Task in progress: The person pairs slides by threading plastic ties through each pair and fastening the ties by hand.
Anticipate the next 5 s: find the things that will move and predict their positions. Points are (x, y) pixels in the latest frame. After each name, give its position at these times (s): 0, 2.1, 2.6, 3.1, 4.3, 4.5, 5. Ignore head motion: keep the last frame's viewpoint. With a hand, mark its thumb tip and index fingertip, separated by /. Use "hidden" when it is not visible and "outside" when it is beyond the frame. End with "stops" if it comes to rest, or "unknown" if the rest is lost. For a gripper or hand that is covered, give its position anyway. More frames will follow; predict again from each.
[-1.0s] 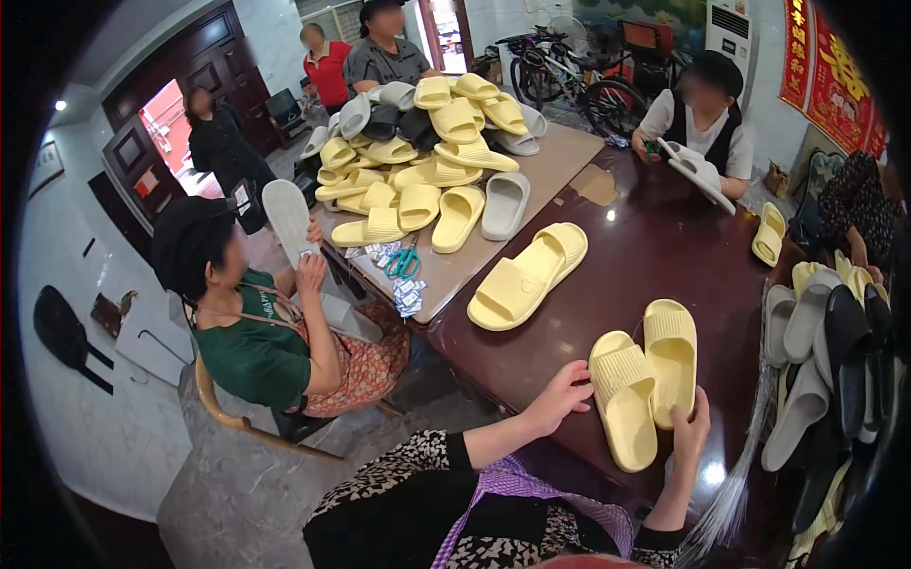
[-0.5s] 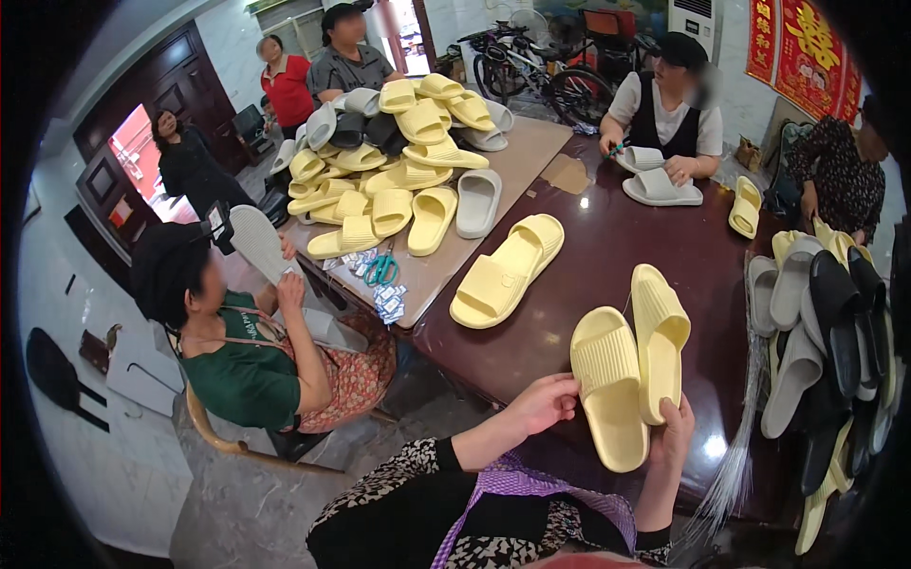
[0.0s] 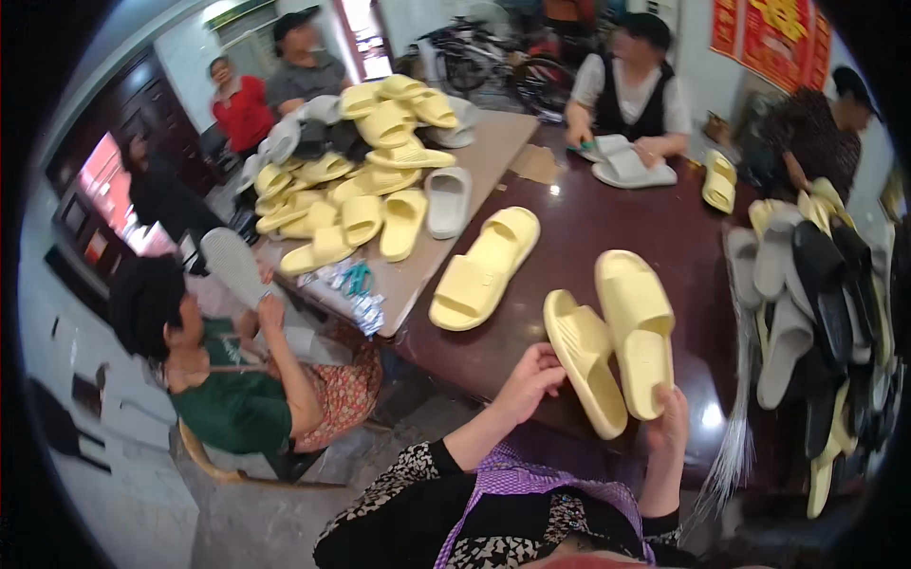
yellow slide: (474, 279) (474, 279) (474, 279) (474, 279) (554, 302) (524, 306) (484, 328)
yellow slide: (512, 235) (512, 235) (512, 235) (512, 235) (512, 235) (512, 235) (611, 290)
left hand: (562, 371)/(560, 347) (542, 389)/(545, 373) (545, 393)/(547, 376) (537, 381)/(535, 360) (490, 348)/(494, 322) (470, 343)/(472, 319) (419, 329)/(429, 318)

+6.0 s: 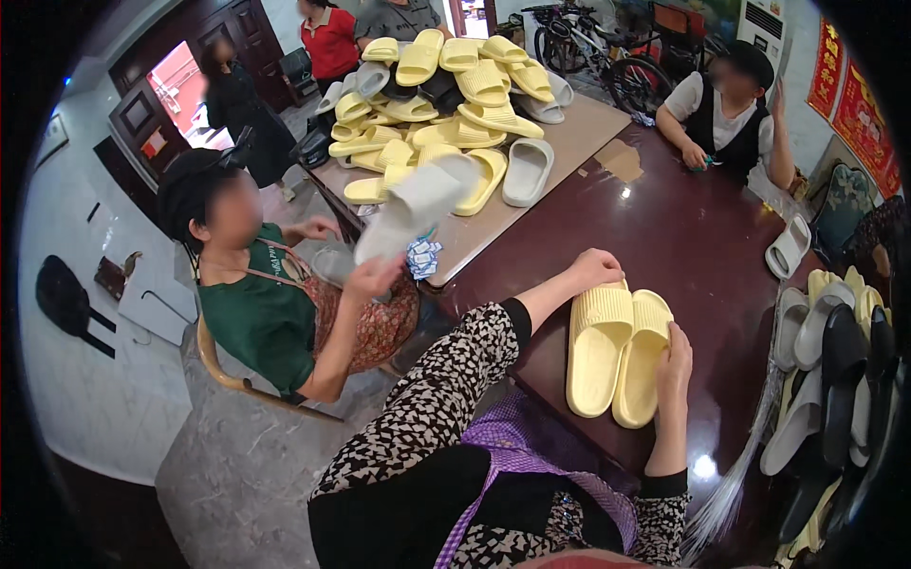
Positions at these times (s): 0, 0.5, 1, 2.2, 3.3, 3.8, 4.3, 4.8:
yellow slide: (598, 346) (589, 325) stops
thin clear plastic tie: hidden hidden hidden hidden (714, 468) (643, 450) (655, 442) (629, 395)
left hand: (623, 274)/(618, 273) (588, 265)/(588, 252) (572, 332)/(579, 309) (555, 349)/(568, 330) (617, 395)/(633, 382) (646, 439)/(663, 435) (658, 430)/(672, 425) (616, 389)/(627, 381)
right hand: (670, 346)/(672, 323) (678, 387)/(690, 369) (722, 468)/(728, 465) (727, 481)/(728, 480) (704, 478)/(706, 476) (639, 462)/(639, 461) (645, 475)/(641, 472) (683, 463)/(682, 463)

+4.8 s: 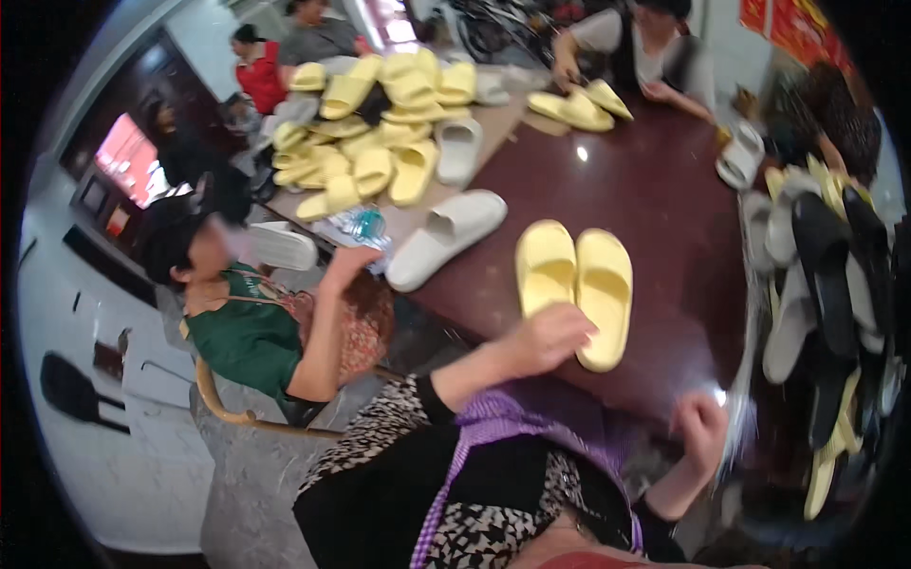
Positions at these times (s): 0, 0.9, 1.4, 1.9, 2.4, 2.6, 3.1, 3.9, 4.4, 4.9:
thin clear plastic tie: (598, 346) (569, 317) (596, 286) (569, 337) (568, 335) (565, 338) (571, 333) (581, 289) (605, 259) (563, 232)
left hand: (582, 343)/(591, 331) (551, 342)/(546, 344) (550, 309)/(539, 316) (556, 339)/(541, 343) (560, 339)/(545, 344) (555, 335)/(540, 341) (547, 341)/(543, 342) (562, 300)/(554, 300) (554, 303)/(554, 302) (569, 299)/(569, 286)
right hand: (681, 404)/(680, 404) (600, 303)/(594, 291) (636, 275)/(634, 267) (587, 346)/(584, 335) (579, 339)/(575, 326) (578, 347)/(574, 336) (594, 332)/(595, 328) (602, 300)/(602, 290) (618, 244)/(632, 250) (574, 226)/(575, 226)

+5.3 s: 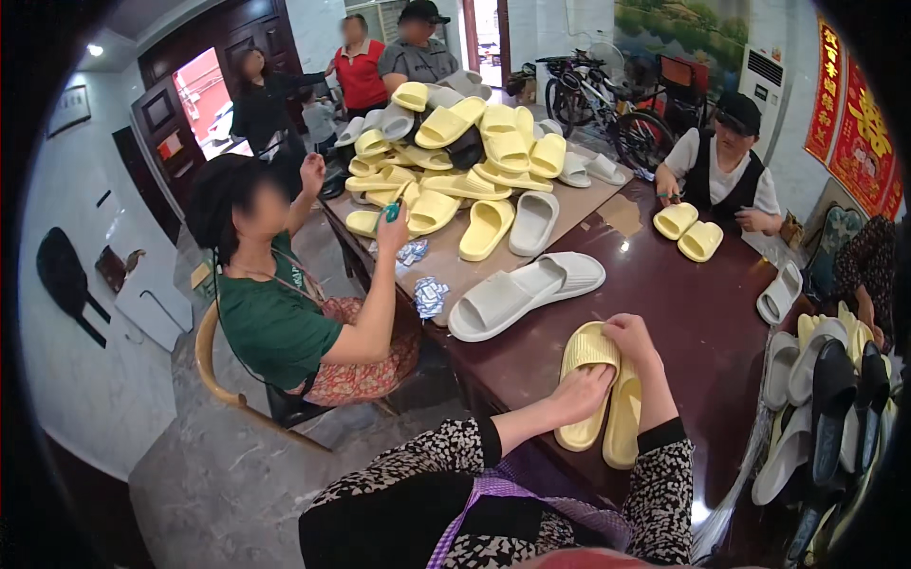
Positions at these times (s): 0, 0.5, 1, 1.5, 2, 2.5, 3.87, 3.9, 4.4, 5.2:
yellow slide: (587, 380) (587, 380) (587, 380) (587, 380) (587, 380) (587, 380) (587, 380) (587, 380) (599, 398) hidden
yellow slide: (623, 405) (623, 405) (623, 405) (623, 405) (623, 405) (623, 405) (623, 405) (623, 405) (646, 409) hidden
thin clear plastic tie: (608, 343) (635, 337) (650, 338) (645, 340) (638, 336) (638, 339) (632, 332) (632, 332) hidden hidden
left hand: (602, 387)/(608, 373) (612, 373)/(614, 364) (643, 343)/(645, 343) (640, 334)/(641, 336) (634, 332)/(637, 333) (636, 331)/(638, 332) (622, 331)/(624, 318) (612, 329)/(613, 315) (567, 373)/(572, 363) (557, 377)/(562, 366)
right hand: (605, 328)/(605, 328) (654, 321)/(648, 322) (656, 343)/(650, 340) (659, 344)/(656, 338) (640, 346)/(639, 345) (642, 345)/(639, 345) (662, 348)/(664, 340) (662, 353)/(664, 344) (609, 396)/(618, 401) unknown

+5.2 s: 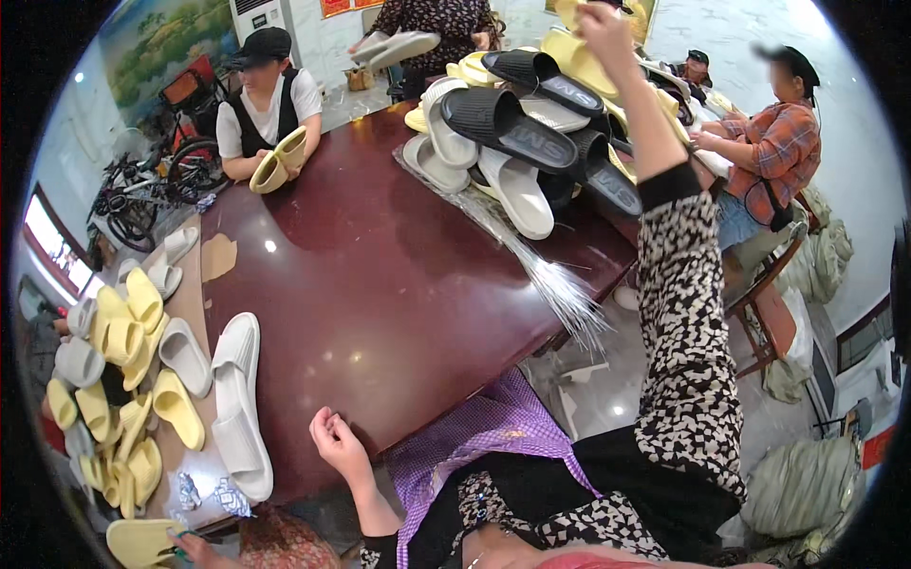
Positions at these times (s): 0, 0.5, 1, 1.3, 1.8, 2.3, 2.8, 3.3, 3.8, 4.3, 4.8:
light gray slide: (238, 353) (238, 353) (238, 353) (238, 353) (238, 353) (238, 353) (238, 353) (255, 388) (264, 372) (317, 347) (331, 358)
light gray slide: (241, 431) (241, 431) (243, 433) (272, 419) (303, 391) (318, 381) (391, 352) (358, 340) (359, 336) (368, 327) (382, 326)
left hand: (334, 418)/(325, 409) (271, 459)/(253, 451) (252, 489)/(233, 489) (307, 466)/(285, 458) (364, 442)/(352, 429) (300, 467)/(285, 461) (294, 465)/(273, 461) (275, 422)/(241, 419) (268, 377)/(242, 368) (322, 359)/(296, 346) (342, 370)/(310, 359)
right hand: (571, 14)/(574, 9) (462, 284)/(440, 273) (401, 392)/(388, 389) (379, 411)/(357, 398) (360, 389)/(338, 379) (396, 346)/(359, 336) (396, 267)/(376, 263) (364, 287)/(345, 264) (385, 317)/(365, 289) (384, 299)/(366, 280) (393, 296)/(377, 283)

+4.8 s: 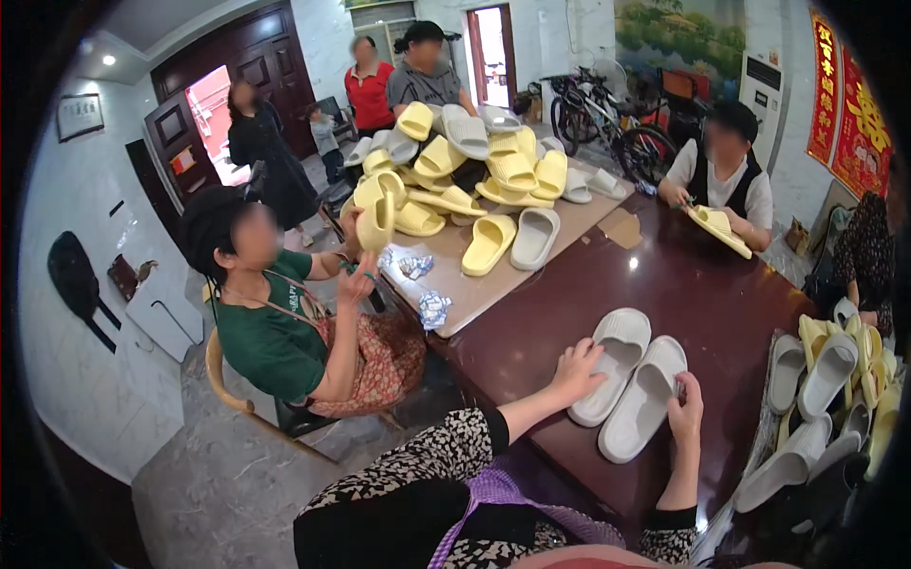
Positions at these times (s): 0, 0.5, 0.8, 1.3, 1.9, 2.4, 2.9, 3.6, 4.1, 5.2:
thin clear plastic tie: hidden hidden hidden hidden hidden hidden hidden (706, 523) (688, 426) (618, 450)
left hand: (601, 378)/(601, 348) (584, 344)/(583, 329) (580, 353)/(579, 340) (576, 354)/(581, 343) (576, 353)/(581, 343) (594, 360)/(600, 347) (679, 486)/(695, 474) (695, 522)/(700, 520) (705, 455)/(707, 457) (607, 414)/(609, 412)
right hand: (674, 396)/(679, 378) (653, 442)/(657, 431) (684, 519)/(687, 513) (723, 531)/(733, 526) (715, 527)/(717, 535) (720, 524)/(720, 529) (722, 531)/(726, 526) (704, 535)/(709, 532) (711, 490)/(743, 478) (716, 510)/(738, 487)

